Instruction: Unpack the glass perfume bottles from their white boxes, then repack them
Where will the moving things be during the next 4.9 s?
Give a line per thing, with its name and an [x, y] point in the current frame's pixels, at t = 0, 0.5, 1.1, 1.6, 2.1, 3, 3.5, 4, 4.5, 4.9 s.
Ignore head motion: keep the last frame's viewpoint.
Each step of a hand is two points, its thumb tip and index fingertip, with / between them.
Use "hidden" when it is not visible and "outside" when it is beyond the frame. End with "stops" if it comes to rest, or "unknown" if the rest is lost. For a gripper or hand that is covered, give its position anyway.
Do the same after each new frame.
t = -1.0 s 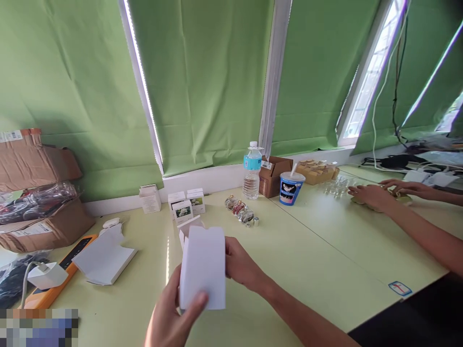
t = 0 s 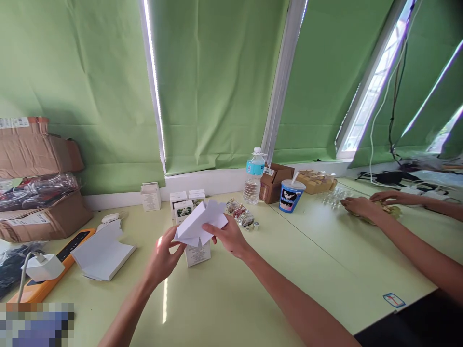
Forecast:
white perfume box with green picture: [198, 254] [200, 251] [202, 253] [200, 248] [194, 238] stops
round clear glass perfume bottle: [247, 221] [247, 221] [247, 221] [247, 221] [247, 221] [214, 262] [213, 264] [209, 264] stops
left hand: [187, 241]/[191, 230] [189, 243]/[188, 237] [194, 243]/[194, 239] [195, 243]/[188, 229] [192, 238]/[178, 218] [217, 265]/[213, 261] stops
right hand: [206, 225]/[204, 221] [205, 228]/[203, 220] [208, 228]/[213, 228] [206, 236]/[203, 235] [253, 222]/[254, 211] [246, 236]/[244, 233] [224, 244]/[220, 243] [215, 254]/[209, 254] [213, 255]/[208, 256] [212, 255]/[209, 253]

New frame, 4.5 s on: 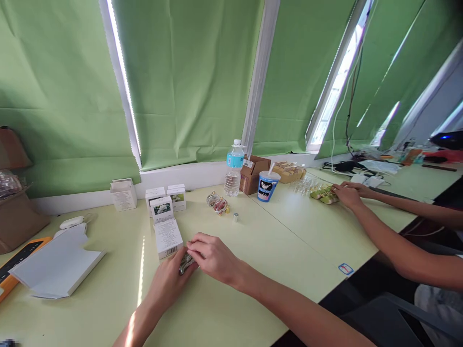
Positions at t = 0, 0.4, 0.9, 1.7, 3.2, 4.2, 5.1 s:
white perfume box with green picture: [168, 237] [168, 237] [168, 237] [168, 237] [177, 263] [163, 264] [164, 272]
round clear glass perfume bottle: [186, 262] [186, 263] [186, 263] [191, 259] [197, 250] [202, 251] [161, 258]
silver bottle cap: [236, 217] [236, 217] [236, 217] [200, 231] [205, 232] [213, 230] [164, 242]
left hand: [193, 261]/[193, 254] [194, 261]/[192, 258] [193, 262]/[192, 259] [193, 263]/[191, 256] [181, 245]/[176, 244] [157, 272]/[154, 249] [153, 275]/[151, 260]
right hand: [190, 252]/[185, 254] [189, 252]/[186, 250] [190, 254]/[189, 256] [206, 232]/[201, 226] [198, 248]/[198, 249] [207, 254]/[204, 249] [166, 261]/[171, 256]

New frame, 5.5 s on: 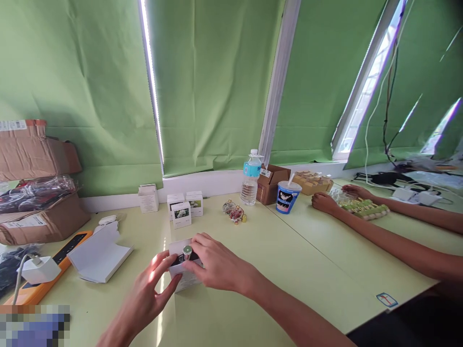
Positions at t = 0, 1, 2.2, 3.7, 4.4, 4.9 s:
white perfume box with green picture: [184, 270] [187, 271] [203, 230] [199, 208] stops
white perfume box with red picture: [149, 200] [149, 200] [149, 200] [176, 232] [209, 245] [223, 236]
white folded card insert: hidden hidden hidden hidden [103, 248] [113, 240]
left hand: [177, 279]/[180, 258] [177, 263]/[177, 249] [177, 276]/[179, 278] [170, 238]/[170, 242] [90, 247]/[95, 238] [104, 236]/[100, 230]
right hand: [187, 264]/[188, 257] [198, 261]/[192, 240] [209, 229]/[201, 218] [198, 268]/[198, 237] [214, 258]/[217, 227] [225, 247]/[222, 242]

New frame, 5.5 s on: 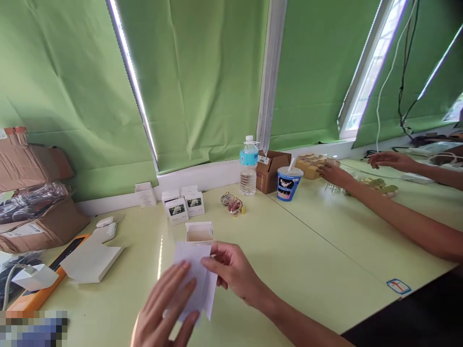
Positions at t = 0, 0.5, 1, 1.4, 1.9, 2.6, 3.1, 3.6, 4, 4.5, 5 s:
white perfume box with red picture: [200, 233] [200, 233] [191, 258] [191, 258] [194, 256] [174, 235] stops
white folded card insert: [195, 280] [199, 229] [200, 222] [199, 230] [196, 235] hidden hidden hidden hidden hidden hidden
round pink glass perfume bottle: [234, 205] [234, 205] hidden hidden hidden [234, 208] [229, 212] [202, 253] [202, 255] [201, 256] [197, 254]
left hand: [186, 303]/[193, 285] [196, 248]/[200, 239] [193, 251]/[187, 242] [190, 252]/[187, 231] [191, 253]/[190, 238] [175, 240]/[166, 221] [178, 239]/[166, 221] [203, 259]/[202, 246] [202, 261]/[203, 250] [200, 262]/[201, 258] [201, 257]/[199, 238]
right hand: [206, 256]/[203, 259] [221, 217]/[220, 215] [223, 219]/[219, 213] [217, 219]/[204, 214] [201, 227]/[190, 221] [239, 216]/[244, 199] [228, 210]/[230, 209] [231, 221]/[231, 216] [219, 226]/[217, 226] [199, 245]/[195, 250] [200, 247]/[200, 252]

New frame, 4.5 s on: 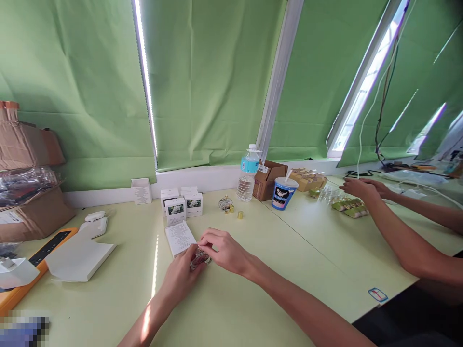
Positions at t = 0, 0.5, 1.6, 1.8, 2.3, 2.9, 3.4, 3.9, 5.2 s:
white perfume box with red picture: [180, 237] [180, 237] [180, 237] [180, 237] [180, 237] [180, 237] [182, 241] [203, 276] [215, 289]
round pink glass perfume bottle: [200, 257] [197, 255] [205, 257] [204, 257] [203, 256] [199, 257] [204, 261] [209, 238] [215, 246]
gold bottle cap: [240, 214] [240, 214] [240, 214] [232, 217] [209, 228] [199, 243] [205, 249] [220, 227] [224, 230]
left hand: [201, 263]/[202, 260] [203, 258]/[201, 239] [205, 248]/[206, 248] [206, 249]/[207, 249] [204, 247]/[207, 250] [203, 260]/[200, 242] [177, 234]/[168, 236] [201, 273]/[190, 248] [210, 276]/[202, 259]
right hand: [204, 246]/[199, 251] [204, 248]/[204, 254] [213, 237]/[208, 239] [236, 211]/[235, 206] [212, 229]/[212, 221] [204, 249]/[203, 252] [205, 269]/[208, 260] [209, 242]/[211, 240] [216, 242]/[215, 243]

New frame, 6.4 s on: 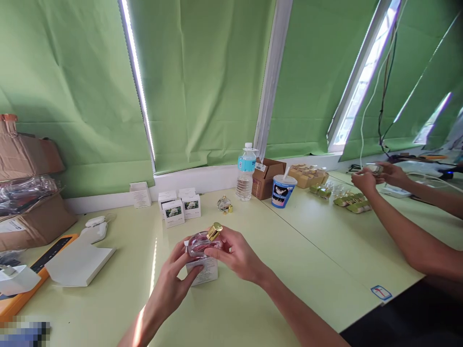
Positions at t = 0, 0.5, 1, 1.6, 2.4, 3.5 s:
white perfume box with red picture: [203, 267] [201, 265] [199, 264] [199, 265] [198, 270] [188, 211]
round pink glass perfume bottle: [203, 246] [198, 255] [196, 256] hidden hidden hidden
gold bottle cap: [215, 231] [206, 246] [199, 253] hidden hidden hidden
left hand: [199, 266]/[204, 258] [199, 267]/[195, 256] [196, 267]/[198, 245] [189, 253]/[186, 233] [194, 274]/[205, 255] [167, 245]/[169, 256]
right hand: [208, 250]/[207, 241] [209, 253]/[211, 261] [206, 263]/[199, 250] [212, 251]/[206, 230] [209, 264]/[199, 252] [194, 210]/[188, 201]

